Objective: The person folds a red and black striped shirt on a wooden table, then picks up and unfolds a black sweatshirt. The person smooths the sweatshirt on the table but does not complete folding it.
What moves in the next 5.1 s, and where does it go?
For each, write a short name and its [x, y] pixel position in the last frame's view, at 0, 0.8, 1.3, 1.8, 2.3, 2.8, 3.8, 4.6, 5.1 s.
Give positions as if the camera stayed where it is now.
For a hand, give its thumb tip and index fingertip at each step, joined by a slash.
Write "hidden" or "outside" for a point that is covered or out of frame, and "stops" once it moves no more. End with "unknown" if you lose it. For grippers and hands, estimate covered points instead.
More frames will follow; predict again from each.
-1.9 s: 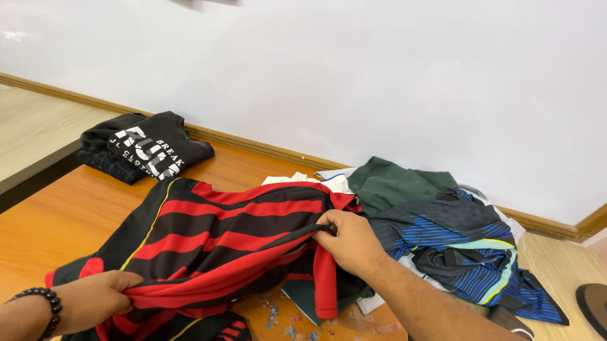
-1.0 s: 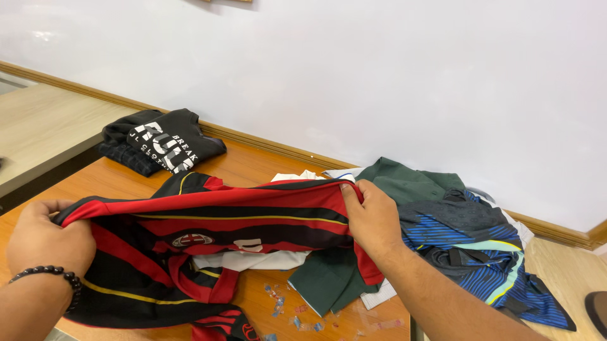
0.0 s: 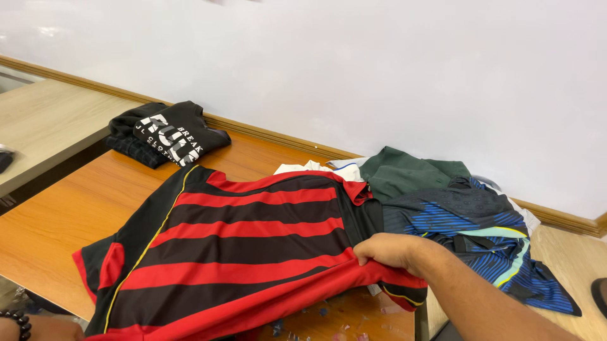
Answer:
red and black striped shirt: [237, 254] [236, 246] [236, 248] [245, 240] [253, 237] [245, 236] [240, 238] [231, 235] [229, 234]
left hand: [93, 323]/[115, 314] [146, 244]/[117, 205] [121, 289]/[73, 287] [121, 219]/[129, 222] [160, 212]/[167, 190] [143, 211]/[136, 207] [137, 222]/[146, 215] [165, 216]/[150, 223] [158, 195]/[164, 195]
right hand: [362, 260]/[368, 266] [348, 215]/[357, 208] [328, 241]/[333, 242] [235, 269]/[239, 247] [214, 277]/[217, 263] [215, 256]/[212, 257] [263, 250]/[264, 263] [259, 216]/[260, 227] [265, 236]/[261, 246]

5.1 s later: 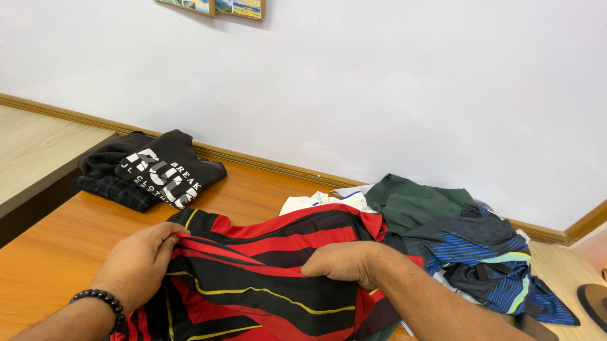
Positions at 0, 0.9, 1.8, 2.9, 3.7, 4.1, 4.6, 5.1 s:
red and black striped shirt: [266, 277] [262, 282] [268, 284] [274, 273] [270, 272] [266, 273] [272, 295] [274, 311]
left hand: [176, 239]/[178, 238] outside/[196, 332] outside/[176, 320] [196, 269]/[191, 243] [201, 232]/[179, 214] [184, 230]/[175, 224] [176, 263]/[154, 247] [150, 306]/[140, 303]
right hand: [309, 277]/[304, 288] [344, 318]/[355, 292] [337, 318]/[345, 282] [356, 233]/[360, 217] [352, 234]/[356, 213] [357, 235]/[359, 230] [367, 238]/[373, 243] [385, 281]/[385, 271]

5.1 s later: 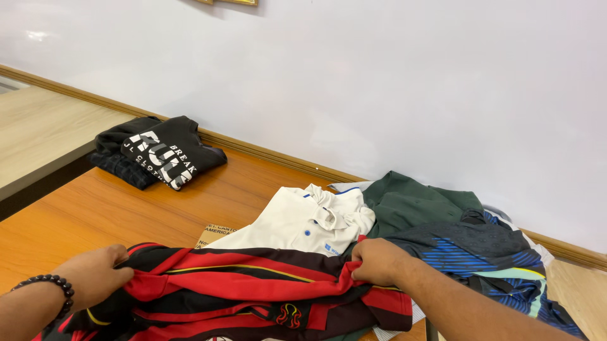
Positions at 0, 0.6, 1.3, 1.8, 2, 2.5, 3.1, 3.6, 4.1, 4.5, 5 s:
red and black striped shirt: [237, 292] [236, 279] [235, 291] [232, 292] [228, 292] [223, 284] [226, 283] [219, 274] [225, 268] [215, 273] [236, 281]
left hand: [129, 271]/[124, 268] [88, 210]/[62, 211] [156, 288]/[136, 295] [140, 229]/[151, 216] [141, 231]/[157, 218] [148, 247]/[175, 235] [139, 215]/[166, 236] [162, 173]/[173, 171] [196, 213]/[210, 216] [158, 194]/[153, 193] [177, 302]/[185, 253]
right hand: [355, 277]/[361, 267] [368, 223]/[374, 219] [354, 253]/[357, 239] [269, 227]/[272, 222] [234, 224]/[234, 230] [210, 224]/[203, 226] [190, 223]/[189, 196] [209, 188]/[209, 199] [263, 152]/[256, 154] [271, 154]/[257, 148] [310, 158]/[297, 161]

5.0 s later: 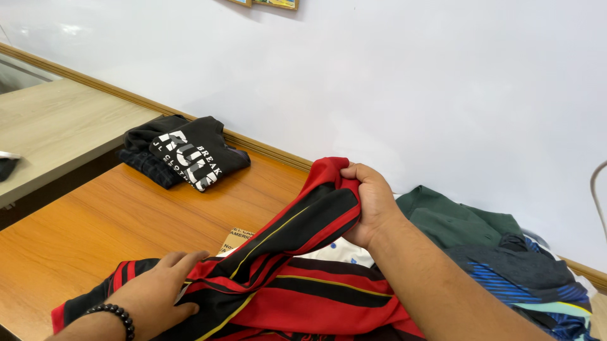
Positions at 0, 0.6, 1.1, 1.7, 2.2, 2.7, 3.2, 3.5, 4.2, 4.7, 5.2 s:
red and black striped shirt: [261, 289] [252, 296] [252, 303] [255, 298] [256, 298] [254, 299] [256, 298] [258, 297] [248, 305] [245, 307] [244, 308]
left hand: [197, 306]/[206, 255] [152, 265]/[138, 255] outside/[174, 291] [203, 312]/[189, 253] [210, 305]/[197, 242] [210, 311]/[196, 252] [222, 329]/[214, 270] outside/[221, 292] [219, 340]/[219, 281] [228, 326]/[223, 273] outside/[250, 301]
right hand: [345, 168]/[330, 170] [374, 184]/[366, 182] [364, 243]/[359, 232] [365, 218]/[349, 212] [365, 224]/[349, 220] [370, 231]/[353, 229] [360, 233]/[350, 224] [371, 231]/[361, 222] [379, 277]/[412, 261] [370, 275]/[374, 286] [371, 283]/[402, 275]

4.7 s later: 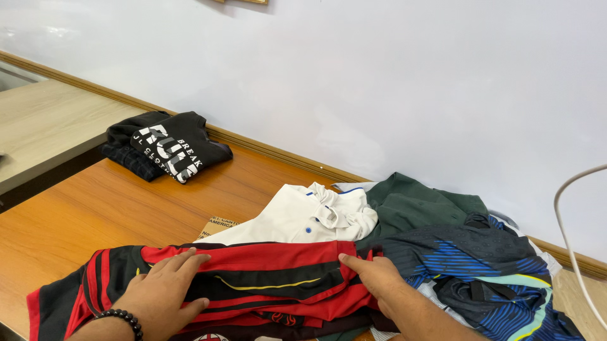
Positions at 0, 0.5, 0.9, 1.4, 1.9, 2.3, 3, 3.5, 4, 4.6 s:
red and black striped shirt: [223, 287] [223, 288] [220, 289] [215, 282] [197, 284] [197, 286] [189, 291] [195, 289] [195, 290] [187, 299]
left hand: [205, 303]/[203, 256] [218, 335]/[228, 282] [227, 335]/[231, 285] [286, 256]/[275, 242] [266, 254]/[260, 260] [250, 253]/[248, 256] [261, 291]/[257, 253] [235, 320]/[238, 297] [308, 315]/[291, 267] [271, 249]/[263, 259]
right hand: [343, 257]/[350, 268] [345, 264]/[377, 258] [347, 278]/[362, 270] [327, 236]/[331, 231] [285, 233]/[264, 241] [309, 239]/[298, 245] [299, 294]/[303, 290] [309, 277]/[305, 281] [308, 268]/[304, 269] [277, 273]/[277, 260]

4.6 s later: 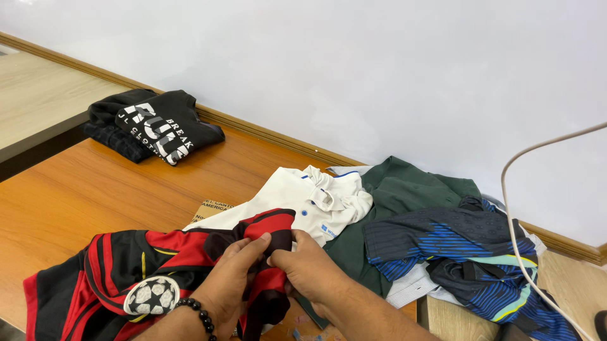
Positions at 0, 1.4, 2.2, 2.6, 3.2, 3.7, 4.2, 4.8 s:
red and black striped shirt: [180, 282] [211, 288] [198, 291] [202, 289] [227, 276] [203, 297] [203, 299] [214, 292]
left hand: [266, 233]/[257, 243] [217, 271]/[218, 278] [228, 279]/[213, 262] [245, 262]/[205, 271] [225, 266]/[242, 274] [161, 297]/[171, 303] [175, 281]/[154, 309] [204, 266]/[209, 278]
right hand: [272, 256]/[271, 244] [266, 279]/[271, 271] [248, 304]/[248, 292] [248, 299]/[250, 284] [219, 292]/[238, 279] [232, 317]/[238, 274] [226, 336]/[234, 277] [229, 297]/[251, 274]

